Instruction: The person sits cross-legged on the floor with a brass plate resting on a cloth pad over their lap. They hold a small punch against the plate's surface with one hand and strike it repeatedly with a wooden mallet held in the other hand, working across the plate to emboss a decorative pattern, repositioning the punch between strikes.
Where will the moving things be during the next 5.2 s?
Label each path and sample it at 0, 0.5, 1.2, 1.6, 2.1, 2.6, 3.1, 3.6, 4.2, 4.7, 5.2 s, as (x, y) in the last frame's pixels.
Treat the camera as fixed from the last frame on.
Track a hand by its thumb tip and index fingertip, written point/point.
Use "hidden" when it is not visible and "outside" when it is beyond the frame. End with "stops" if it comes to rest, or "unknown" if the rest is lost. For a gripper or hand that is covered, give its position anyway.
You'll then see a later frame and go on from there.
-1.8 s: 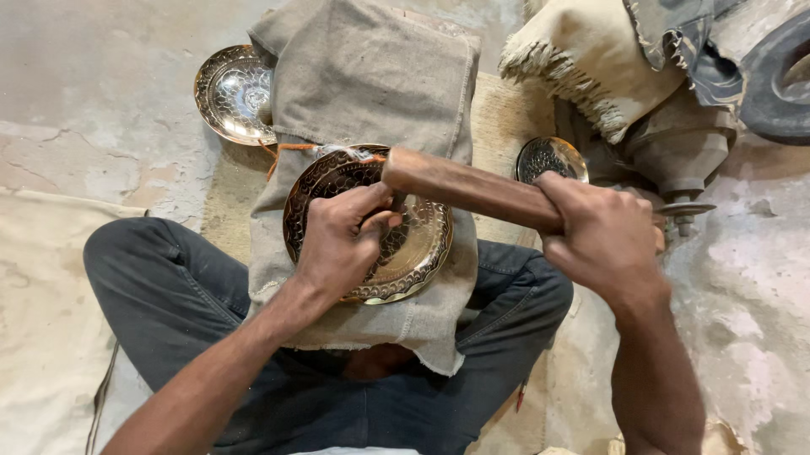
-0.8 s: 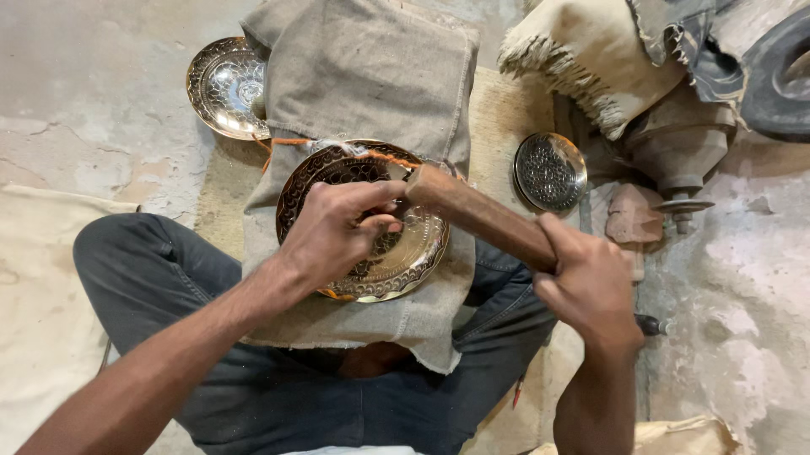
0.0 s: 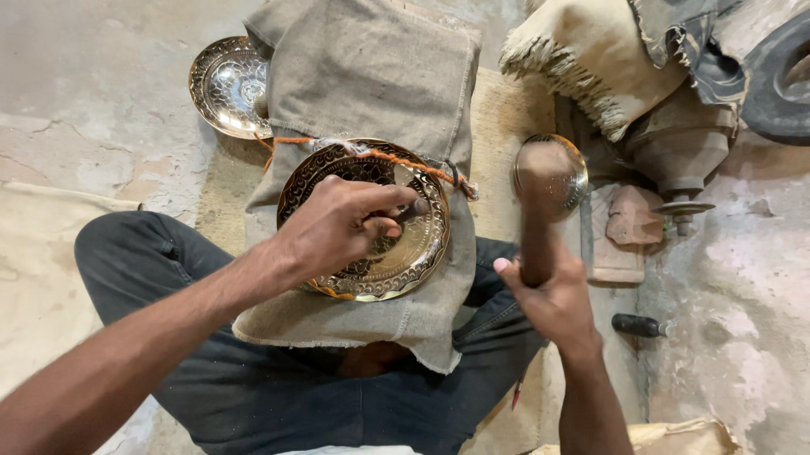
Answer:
wooden mallet stick: (539, 221) (486, 249) (511, 290) (514, 326) (459, 327) (502, 365) (502, 271) (477, 207) (458, 204) (454, 193) (480, 163)
small metal punch: (413, 210) (414, 222) (424, 231) (428, 239) (424, 246) (424, 256) (388, 166) (383, 189) (377, 189) (373, 187) (374, 182)
left hand: (396, 222)/(418, 206) (394, 226)/(423, 209) (392, 231)/(431, 224) (396, 243)/(431, 233) (395, 247)/(432, 241) (386, 239)/(429, 247) (376, 183)/(388, 170) (366, 191)/(390, 187) (372, 203)/(380, 186) (365, 200)/(377, 180) (364, 199)/(376, 176)
right hand: (503, 264)/(522, 250) (496, 283)/(508, 262) (476, 314)/(517, 279) (460, 359)/(497, 320) (435, 378)/(471, 344) (447, 379)/(495, 344) (479, 312)/(517, 268) (507, 241)/(517, 205) (506, 246)/(499, 202) (503, 219)/(490, 182) (465, 205)/(487, 178)

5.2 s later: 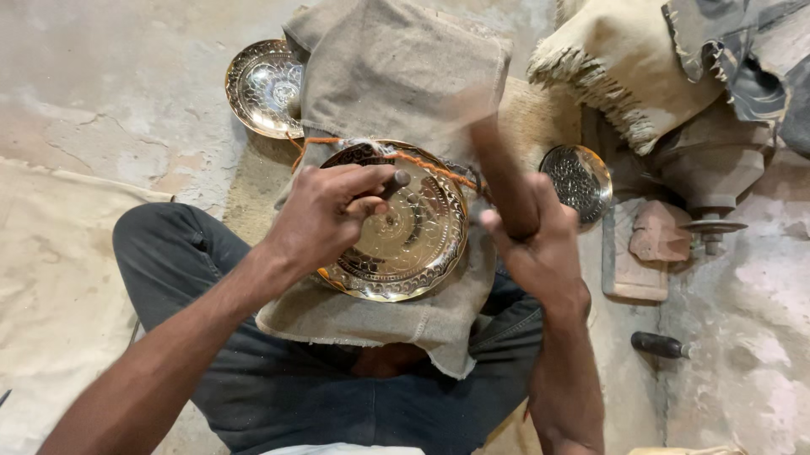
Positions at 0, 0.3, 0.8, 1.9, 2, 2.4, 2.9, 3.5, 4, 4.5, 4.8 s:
wooden mallet stick: (501, 171) (451, 186) (470, 185) (484, 176) (470, 137) (483, 162) (454, 144) (496, 168) (472, 125) (534, 217) (540, 261)
small metal punch: (395, 185) (383, 189) (380, 190) (370, 192) (369, 186) (366, 198) (361, 196) (363, 210) (328, 177) (451, 202) (449, 218)
left hand: (384, 201)/(398, 179) (384, 204)/(380, 196) (381, 203)/(381, 183) (374, 199)/(379, 171) (375, 208)/(374, 180) (376, 206)/(372, 195) (376, 214)/(369, 191) (380, 219)/(370, 211) (351, 196)/(344, 161) (424, 198)/(456, 199) (427, 214)/(446, 217)
right hand: (484, 211)/(508, 186) (512, 235)/(494, 185) (528, 217)/(512, 184) (534, 187)/(515, 170) (494, 183)/(501, 162) (528, 170)/(512, 153) (520, 163)/(505, 148) (521, 164)/(521, 155) (478, 198)/(487, 166) (498, 262)/(541, 230) (506, 290)/(544, 269)

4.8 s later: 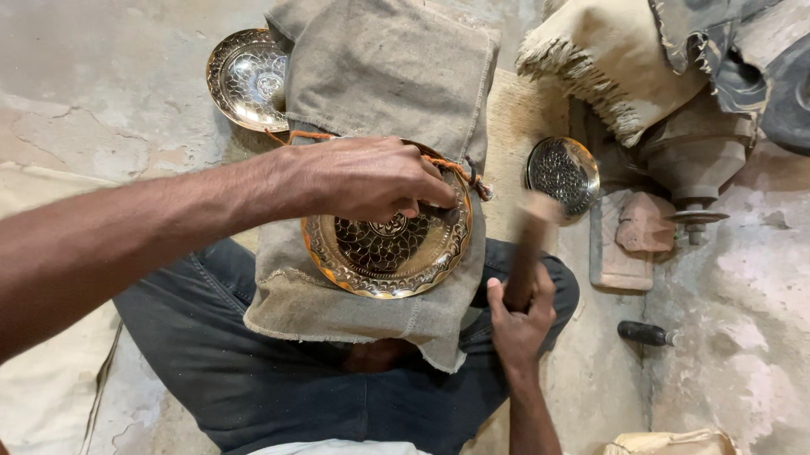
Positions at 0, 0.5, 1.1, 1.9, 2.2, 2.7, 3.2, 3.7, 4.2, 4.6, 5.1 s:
wooden mallet stick: (529, 253) (539, 273) (497, 246) (497, 236) (497, 222) (530, 207) (564, 157) (472, 172) (453, 174) (484, 153) (462, 180)
small metal punch: (439, 211) (443, 209) (438, 203) (434, 191) (431, 186) (421, 178) (410, 175) (400, 173) (381, 174) (388, 177) (369, 188)
left hand: (417, 208)/(435, 211) (416, 207)/(437, 208) (414, 200)/(443, 201) (397, 188)/(433, 188) (401, 187)/(428, 181) (399, 179)/(422, 172) (390, 187)/(410, 165) (389, 192)/(402, 161) (377, 189)/(390, 172) (379, 197)/(390, 172) (373, 201)/(370, 187)
right hand: (496, 282)/(533, 260) (495, 280)/(510, 271) (492, 280)/(522, 262) (491, 270)/(512, 241) (499, 263)/(523, 226) (496, 246)/(532, 205) (501, 222)/(528, 185) (497, 229)/(489, 177) (516, 224)/(490, 168) (484, 206)/(497, 155) (519, 209)/(487, 157)

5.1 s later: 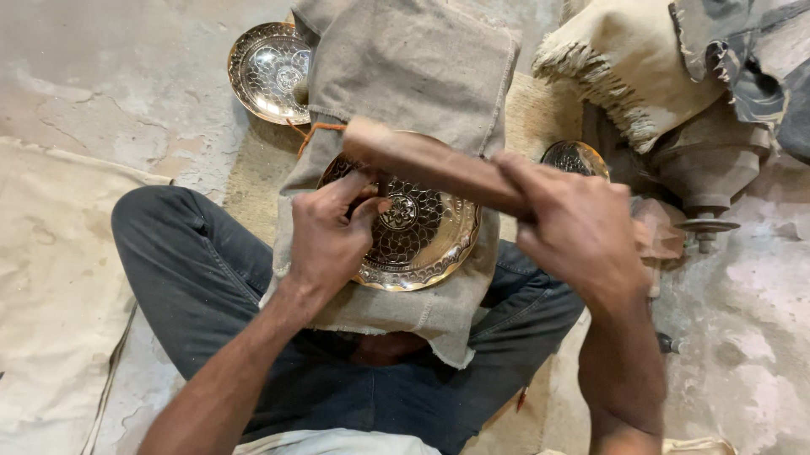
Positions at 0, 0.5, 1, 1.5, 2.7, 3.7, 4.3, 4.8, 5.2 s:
wooden mallet stick: (475, 179) (534, 174) (564, 217) (525, 229) (578, 276) (455, 385) stops
small metal punch: (381, 185) (436, 192) (440, 202) (439, 204) (446, 221) (306, 182) (245, 134) (192, 93) (195, 78)
brass plate with ornate embossed rim: (399, 211) (399, 211) (399, 211) (399, 211) (399, 211) (404, 212) (138, 87) (277, 71) (277, 71)
brass plate with plain rim: (575, 168) (575, 168) (575, 168) (575, 168) (575, 168) (575, 168) (575, 168) (576, 183) (649, 140)
left hand: (383, 197)/(381, 184) (426, 219)/(441, 191) (419, 217)/(437, 193) (395, 215)/(440, 195) (412, 222)/(453, 209) (330, 195)/(313, 197) (118, 104)/(104, 102) (234, 79)/(221, 97) (245, 97)/(217, 93)
right hand: (528, 211)/(499, 158) (517, 246)/(557, 205) (546, 264)/(576, 231) (547, 272)/(568, 239) (519, 300)/(552, 280) (474, 256)/(471, 250) (593, 219)/(592, 224) (580, 211)/(573, 211) (660, 205)/(684, 187)

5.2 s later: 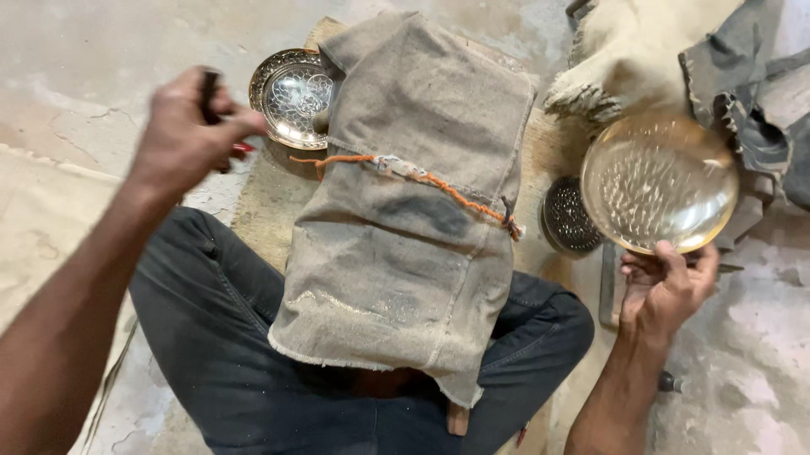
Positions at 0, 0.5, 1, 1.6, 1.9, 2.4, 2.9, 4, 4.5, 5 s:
wooden mallet stick: (458, 418) (458, 418) (458, 418) (537, 333) (559, 309) (518, 301) (501, 311) (489, 312) (509, 306) (491, 312)
small metal punch: (209, 95) (385, 117) (400, 127) (390, 251) (414, 283) stops
brass plate with plain rim: (659, 183) (423, 246) (410, 248) stops
orange cord: (411, 172) (405, 160) (439, 181) (413, 179) stops
left hand: (258, 115)/(230, 110) (394, 147)/(384, 136) (414, 156)/(401, 148) (388, 277)/(400, 256) (403, 306)/(428, 268) (399, 310)/(422, 274) (403, 305)/(425, 264) (403, 301)/(427, 262) (395, 301)/(420, 265) (396, 303)/(419, 265)
right hand: (663, 240)/(687, 223) (498, 241)/(500, 195) (465, 198)/(474, 188) (444, 381)/(469, 341) (501, 364)/(517, 336) (499, 371)/(516, 322) (501, 376)/(510, 322) (491, 382)/(503, 337) (487, 379)/(498, 333) (484, 388)/(495, 340)

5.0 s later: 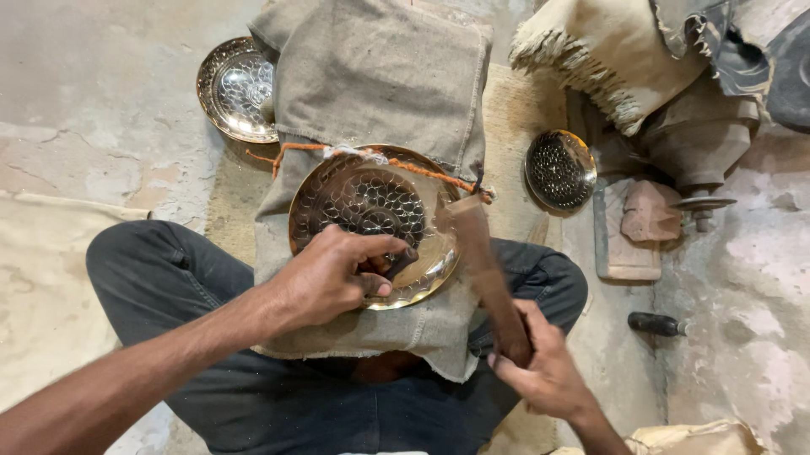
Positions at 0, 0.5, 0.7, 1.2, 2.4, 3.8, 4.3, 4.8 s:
wooden mallet stick: (490, 284) (486, 307) (517, 275) (504, 273) (463, 266) (491, 233) (510, 229) (468, 262)
left hand: (390, 288)/(408, 247) (397, 291)/(421, 255) (397, 293)/(419, 251) (396, 287)/(410, 244) (397, 284)/(410, 255) (405, 283)/(415, 237) stops
right hand: (492, 359)/(496, 311) (490, 368)/(498, 320) (503, 340)/(518, 297) (503, 341)/(511, 291) (492, 324)/(490, 281) (499, 305)/(503, 256) (513, 319)/(505, 271) (515, 323)/(506, 279)

